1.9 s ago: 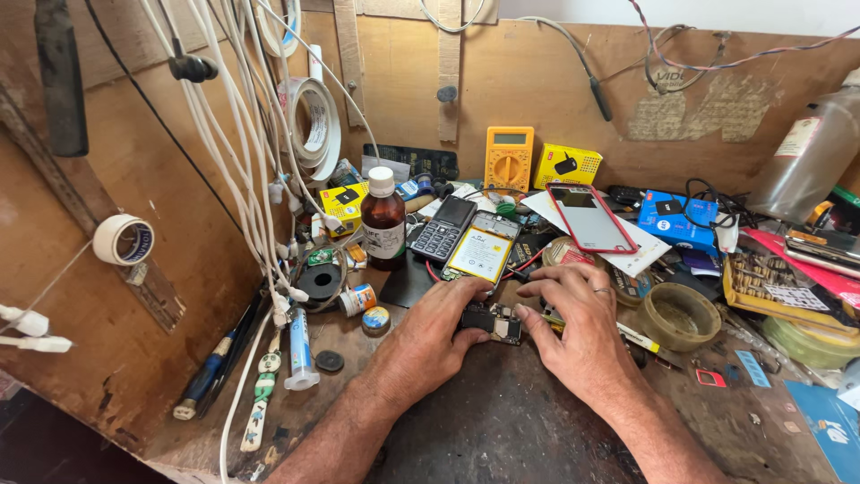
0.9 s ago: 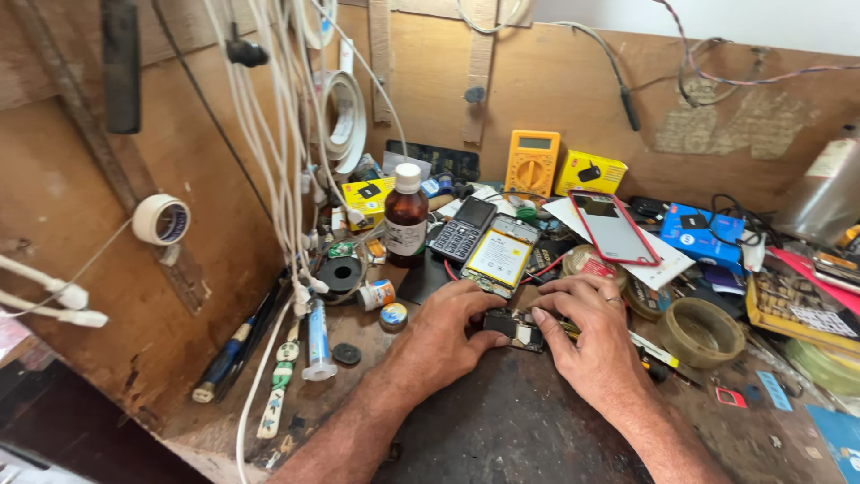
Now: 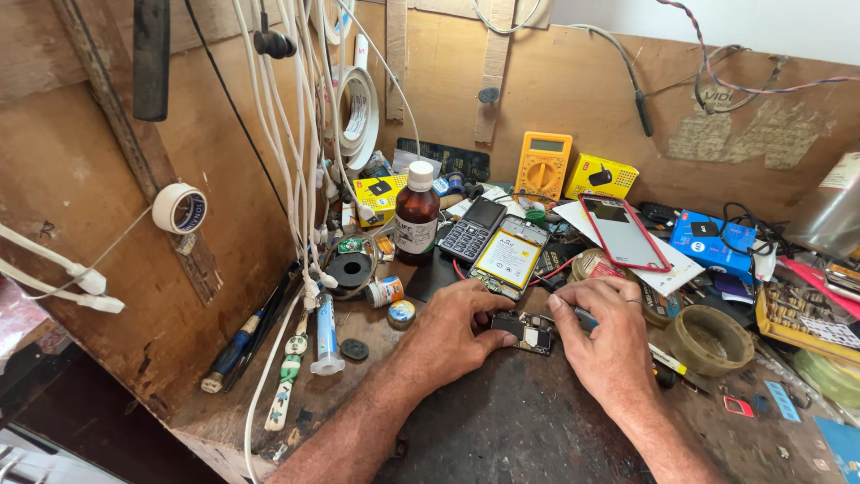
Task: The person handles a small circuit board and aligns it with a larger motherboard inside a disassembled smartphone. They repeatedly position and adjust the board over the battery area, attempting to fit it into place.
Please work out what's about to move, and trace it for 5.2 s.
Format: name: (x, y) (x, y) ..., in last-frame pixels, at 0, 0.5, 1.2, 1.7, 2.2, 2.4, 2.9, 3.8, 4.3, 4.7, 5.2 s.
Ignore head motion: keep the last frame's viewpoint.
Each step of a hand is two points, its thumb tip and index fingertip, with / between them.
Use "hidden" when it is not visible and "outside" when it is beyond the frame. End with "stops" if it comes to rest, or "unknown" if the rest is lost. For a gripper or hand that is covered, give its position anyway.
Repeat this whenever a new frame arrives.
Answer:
small circuit board: (523, 331) (516, 326) (513, 323) (515, 317) (523, 315) (527, 308) (524, 308) (529, 310) stops
left hand: (513, 344)/(512, 307) (503, 321)/(500, 300) (500, 318)/(497, 298) (497, 308)/(496, 294) (496, 297)/(505, 294) (505, 310)/(505, 295) (500, 310)/(498, 293) (506, 314)/(504, 300) (502, 315)/(509, 282) (499, 309)/(507, 284) (498, 315)/(507, 276)
right hand: (555, 303)/(560, 302) (552, 311)/(560, 295) (538, 322)/(554, 292) (551, 309)/(558, 297) (549, 311)/(550, 307) (557, 304)/(553, 302) (560, 300)/(548, 298) (561, 304)/(552, 299) (567, 302)/(557, 294) stops

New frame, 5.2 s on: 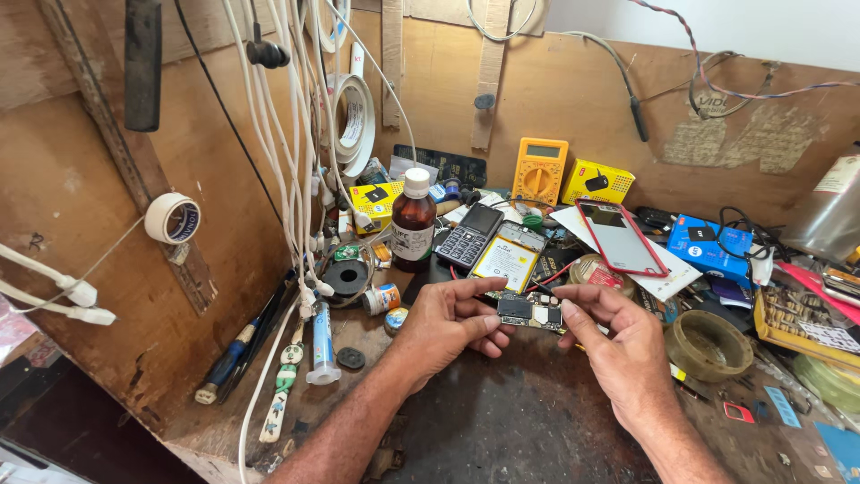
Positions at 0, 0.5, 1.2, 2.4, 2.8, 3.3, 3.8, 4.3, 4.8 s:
small circuit board: (531, 312) (531, 311) (525, 309) (527, 308) (543, 383) (551, 382) (536, 306) (544, 318) (539, 310)
left hand: (496, 321)/(505, 282) (496, 324)/(507, 284) (495, 322)/(504, 283) (500, 325)/(504, 285) (502, 310)/(507, 311) (554, 413)/(527, 362) (530, 319)/(527, 312) (520, 305)/(528, 305) (503, 302)/(516, 304)
right hand: (566, 310)/(558, 296) (567, 309)/(556, 295) (547, 325)/(552, 296) (562, 313)/(556, 290) (557, 313)/(548, 300) (576, 300)/(574, 288) (567, 303)/(565, 295) stops

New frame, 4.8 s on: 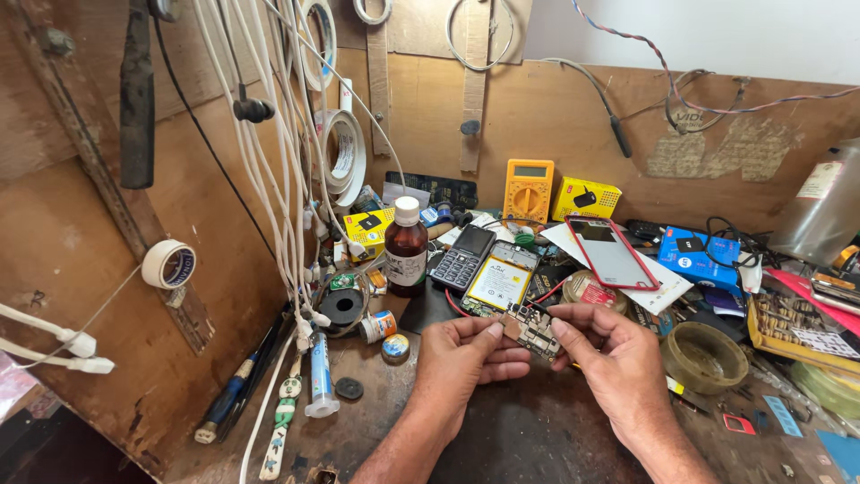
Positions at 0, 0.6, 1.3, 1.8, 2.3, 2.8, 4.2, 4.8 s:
small circuit board: (533, 331) (538, 330) (540, 330) (539, 332) (537, 326) (571, 296) (584, 283) (601, 285)
opened smartphone with yellow-edged battery: (501, 281) (501, 281) (501, 281) (501, 281) (501, 281) (501, 281) (500, 274) (491, 327)
left hand: (497, 326)/(510, 327) (502, 332)/(516, 338) (503, 332)/(517, 341) (503, 329)/(509, 325) (497, 328)/(507, 327) (487, 310)/(499, 317) (508, 294)/(501, 294) (482, 318)/(488, 289)
right hand: (557, 327)/(552, 313) (568, 318)/(562, 309) (574, 317)/(566, 305) (572, 320)/(565, 308) (567, 329)/(550, 301) (563, 319)/(563, 311) (593, 300)/(600, 298) (607, 305)/(621, 288)

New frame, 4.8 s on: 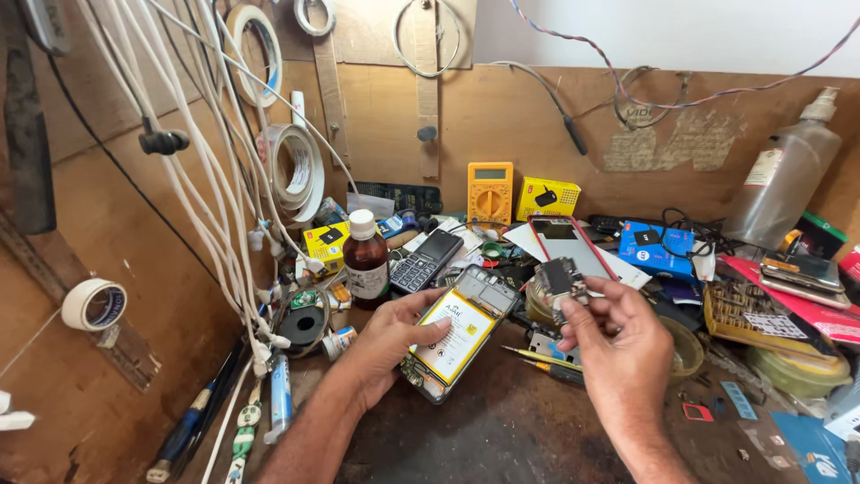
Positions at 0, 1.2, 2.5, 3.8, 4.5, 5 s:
small circuit board: (563, 282) (494, 298) stops
right hand: (568, 304)/(581, 285) (509, 307)/(513, 291) (509, 307)/(516, 294) (506, 309)/(511, 282) (514, 304)/(515, 290) (516, 302)/(519, 288)

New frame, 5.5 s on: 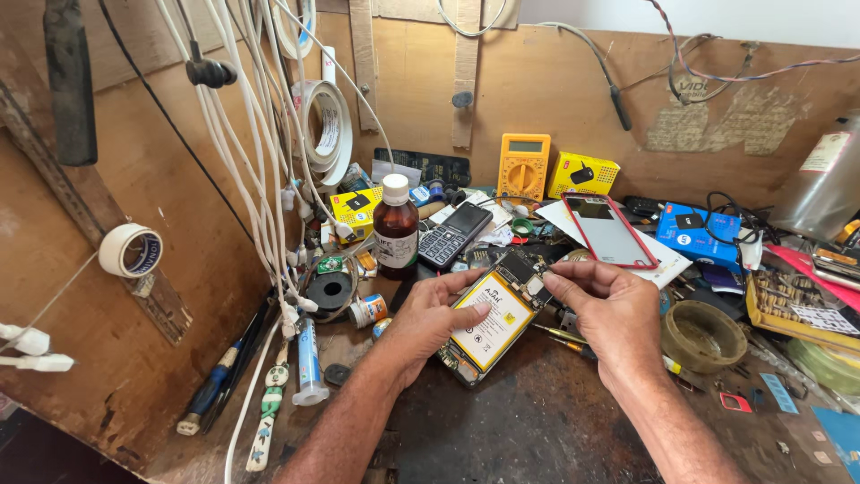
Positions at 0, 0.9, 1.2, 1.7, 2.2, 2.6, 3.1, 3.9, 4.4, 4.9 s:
small circuit board: (525, 276) (522, 275) (520, 273) (519, 263) (512, 271) (512, 279) (512, 285) (512, 286) (513, 288) (509, 282)
opened smartphone with yellow-edged battery: (493, 316) (491, 315) (491, 314) (490, 309) (492, 329) (489, 333) (496, 343) stops
left hand: (491, 309)/(493, 274) (490, 308)/(495, 274) (490, 307)/(491, 272) (486, 302)/(488, 267) (483, 259)/(502, 263) (485, 257)/(499, 265) (486, 261)/(495, 271) (495, 276)/(497, 271) (504, 317)/(509, 284) (503, 318)/(513, 279)
right hand: (550, 281)/(553, 270) (545, 280)/(552, 273) (543, 279)/(554, 272) (547, 273)/(552, 266) (542, 281)/(539, 268) (545, 285)/(533, 270) (545, 288)/(533, 274) (542, 287)/(532, 276) (548, 285)/(539, 272) (525, 281)/(528, 258)

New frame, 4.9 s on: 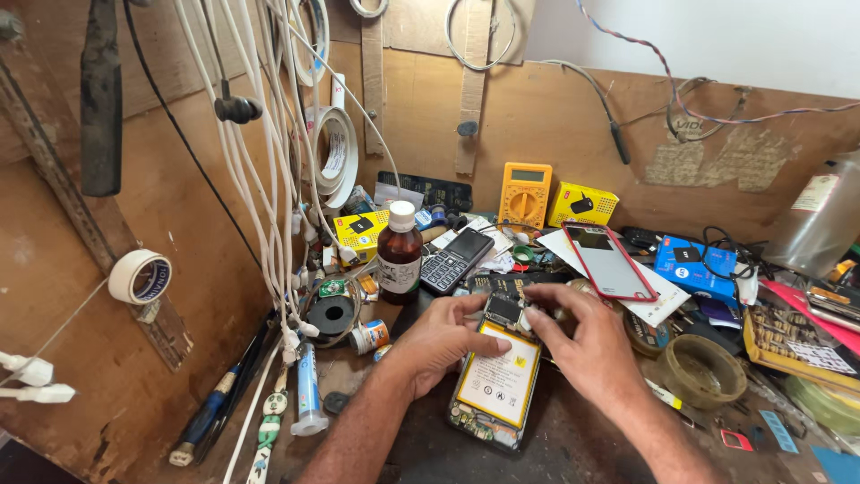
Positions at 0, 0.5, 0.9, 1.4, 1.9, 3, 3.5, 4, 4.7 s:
small circuit board: (512, 313) (509, 300) (511, 311) (508, 307) (510, 299) (520, 288) (509, 311) (519, 309) (514, 287)
left hand: (507, 350)/(516, 311) (499, 344)/(509, 302) (499, 344)/(505, 303) (499, 338)/(503, 296) (501, 342)/(485, 293) (498, 341)/(484, 294) (499, 343)/(479, 294) (499, 343)/(489, 295) (496, 346)/(502, 317)
right hand: (528, 314)/(531, 290) (499, 314)/(504, 285) (528, 295)/(537, 268) (558, 323)/(558, 291) (498, 315)/(511, 278) (521, 279)/(517, 257) (526, 303)/(514, 292) (527, 308)/(522, 294) (539, 289)/(538, 283)

